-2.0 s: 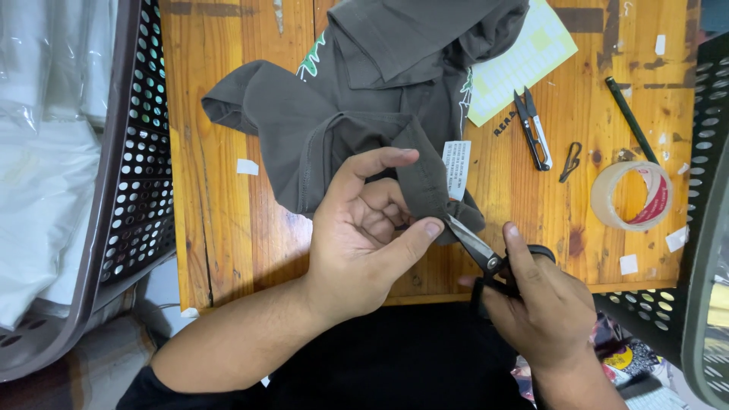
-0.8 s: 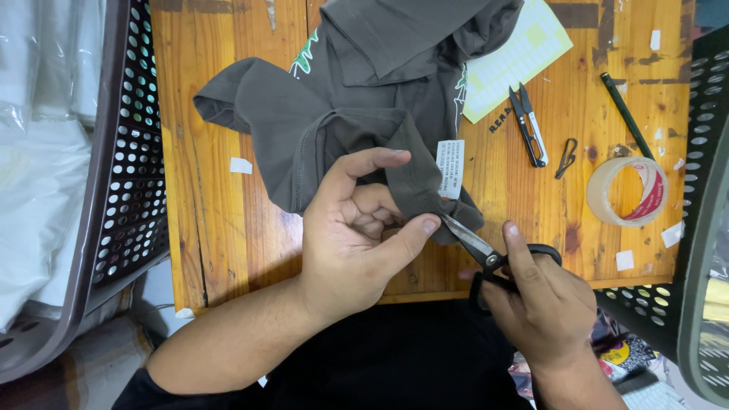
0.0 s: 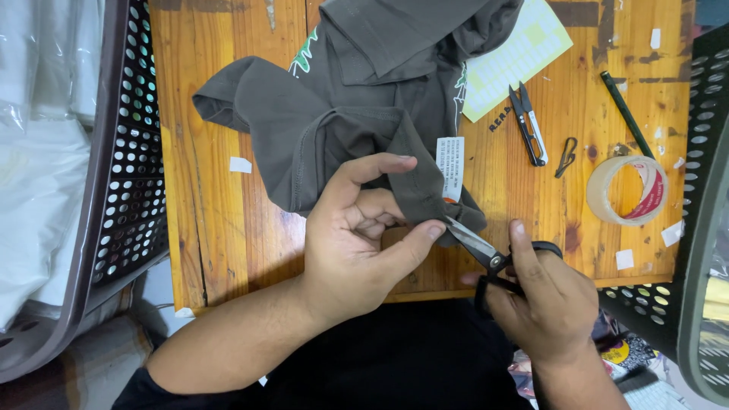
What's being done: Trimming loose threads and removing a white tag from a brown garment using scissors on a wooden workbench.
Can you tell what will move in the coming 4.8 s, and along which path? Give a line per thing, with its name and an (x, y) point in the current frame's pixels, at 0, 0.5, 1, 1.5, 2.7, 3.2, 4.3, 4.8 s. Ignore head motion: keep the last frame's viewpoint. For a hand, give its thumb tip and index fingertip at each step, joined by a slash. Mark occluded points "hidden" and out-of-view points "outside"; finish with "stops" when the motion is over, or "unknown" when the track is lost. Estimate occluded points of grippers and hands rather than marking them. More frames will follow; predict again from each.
left hand: (440, 228)/(414, 166) (440, 227)/(415, 167) (440, 229)/(418, 169) (440, 228)/(422, 171) (442, 233)/(421, 172) (441, 232)/(423, 174) (443, 228)/(429, 180) (439, 231)/(423, 181)
right hand: (468, 267)/(517, 226) (471, 264)/(516, 225) (475, 265)/(519, 225) (486, 264)/(528, 228) (493, 260)/(528, 227) (488, 263)/(525, 228) (493, 260)/(531, 227) (487, 260)/(529, 227)

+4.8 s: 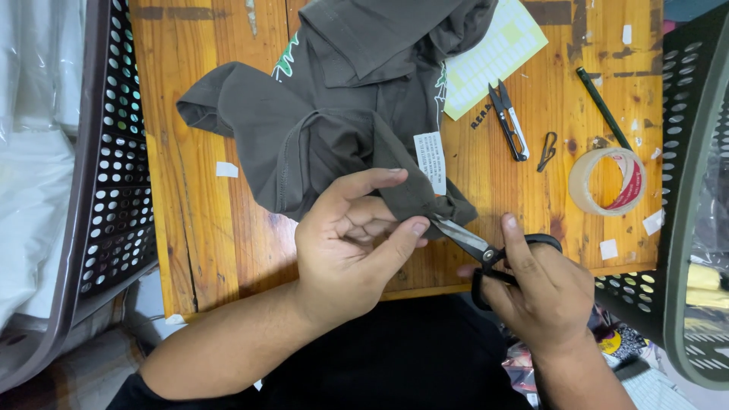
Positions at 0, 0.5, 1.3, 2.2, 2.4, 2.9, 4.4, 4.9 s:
left hand: (420, 224)/(402, 176) (426, 226)/(408, 176) (427, 226)/(408, 176) (426, 223)/(411, 177) (427, 223)/(412, 180) (426, 223)/(411, 177) (420, 223)/(400, 158) (420, 226)/(391, 165)
right hand: (473, 254)/(511, 219) (470, 257)/(507, 218) (477, 260)/(509, 222) (471, 261)/(513, 221) (477, 253)/(517, 219) (479, 253)/(513, 220) (499, 257)/(517, 221) (488, 255)/(519, 222)

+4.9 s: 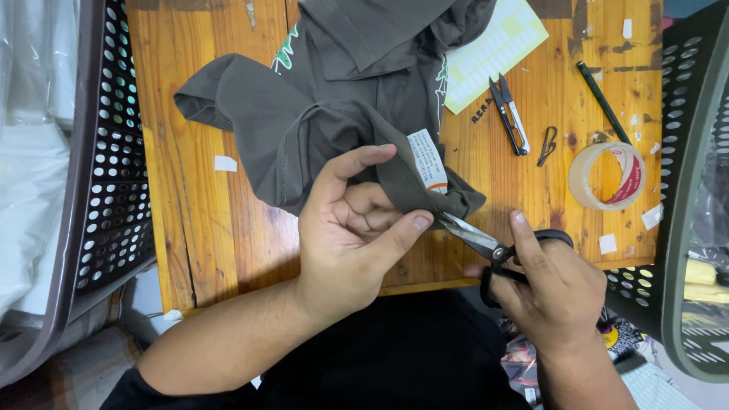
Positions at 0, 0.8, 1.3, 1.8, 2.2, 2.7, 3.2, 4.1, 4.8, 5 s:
left hand: (422, 219)/(392, 157) (428, 222)/(401, 142) (430, 225)/(403, 147) (431, 225)/(406, 150) (432, 225)/(407, 153) (431, 223)/(412, 157) (433, 227)/(413, 161) stops
right hand: (489, 250)/(519, 216) (485, 251)/(521, 217) (473, 260)/(515, 218) (465, 263)/(512, 218) (473, 258)/(516, 219) (484, 257)/(521, 220) (472, 264)/(520, 218) (491, 257)/(516, 219) (490, 262)/(521, 225) (475, 270)/(524, 221)

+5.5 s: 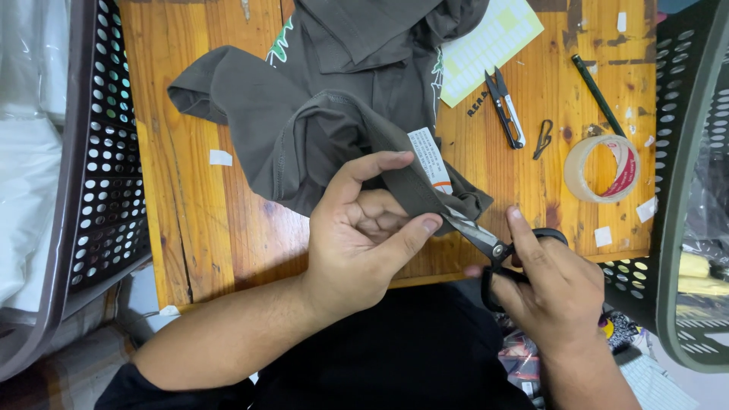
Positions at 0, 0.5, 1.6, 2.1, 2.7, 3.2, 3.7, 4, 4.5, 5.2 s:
left hand: (433, 219)/(410, 160) (434, 221)/(411, 161) (431, 215)/(410, 152) (431, 218)/(411, 155) (430, 218)/(410, 158) (432, 220)/(408, 159) (437, 226)/(410, 165) (437, 226)/(413, 168) (438, 228)/(413, 167) (431, 211)/(407, 142)

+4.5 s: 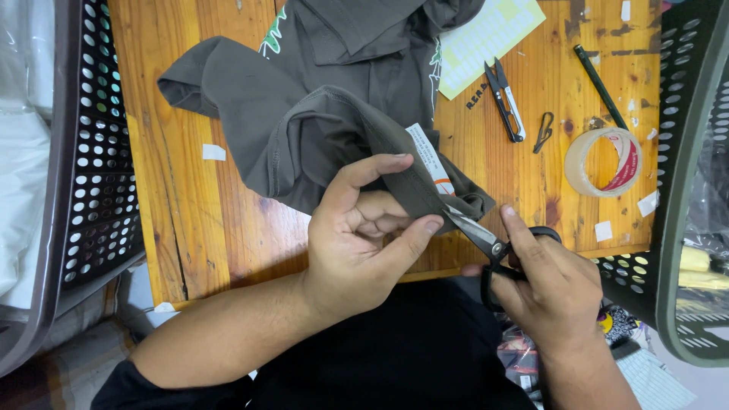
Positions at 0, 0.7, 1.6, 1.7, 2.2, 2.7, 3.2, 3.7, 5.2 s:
left hand: (434, 225)/(409, 162) (427, 208)/(403, 136) (433, 218)/(408, 146) (433, 217)/(408, 148) (435, 218)/(410, 149) (434, 220)/(409, 150) (430, 217)/(401, 142) (433, 217)/(403, 145) (431, 216)/(397, 136)
right hand: (483, 251)/(512, 211) (483, 252)/(515, 213) (469, 257)/(515, 206) (474, 258)/(514, 207) (472, 257)/(512, 208) (483, 250)/(516, 212) (479, 251)/(519, 208) (492, 244)/(518, 205) (473, 256)/(519, 208)

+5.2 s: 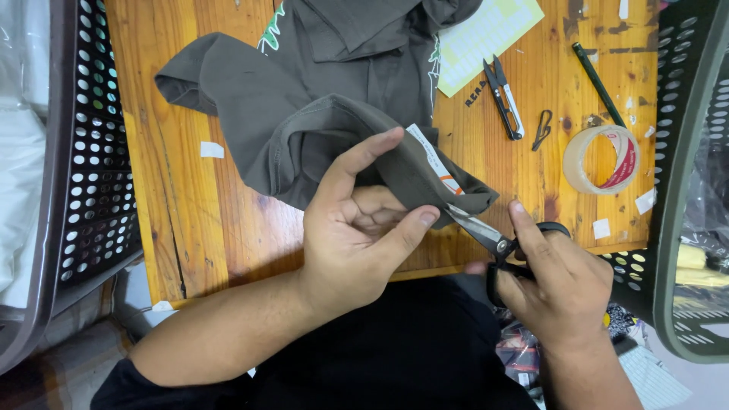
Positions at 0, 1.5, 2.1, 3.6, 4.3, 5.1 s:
left hand: (432, 213)/(398, 133) (432, 218)/(401, 142) (433, 219)/(398, 141) (431, 217)/(394, 139) (438, 224)/(402, 148) (429, 215)/(394, 138)

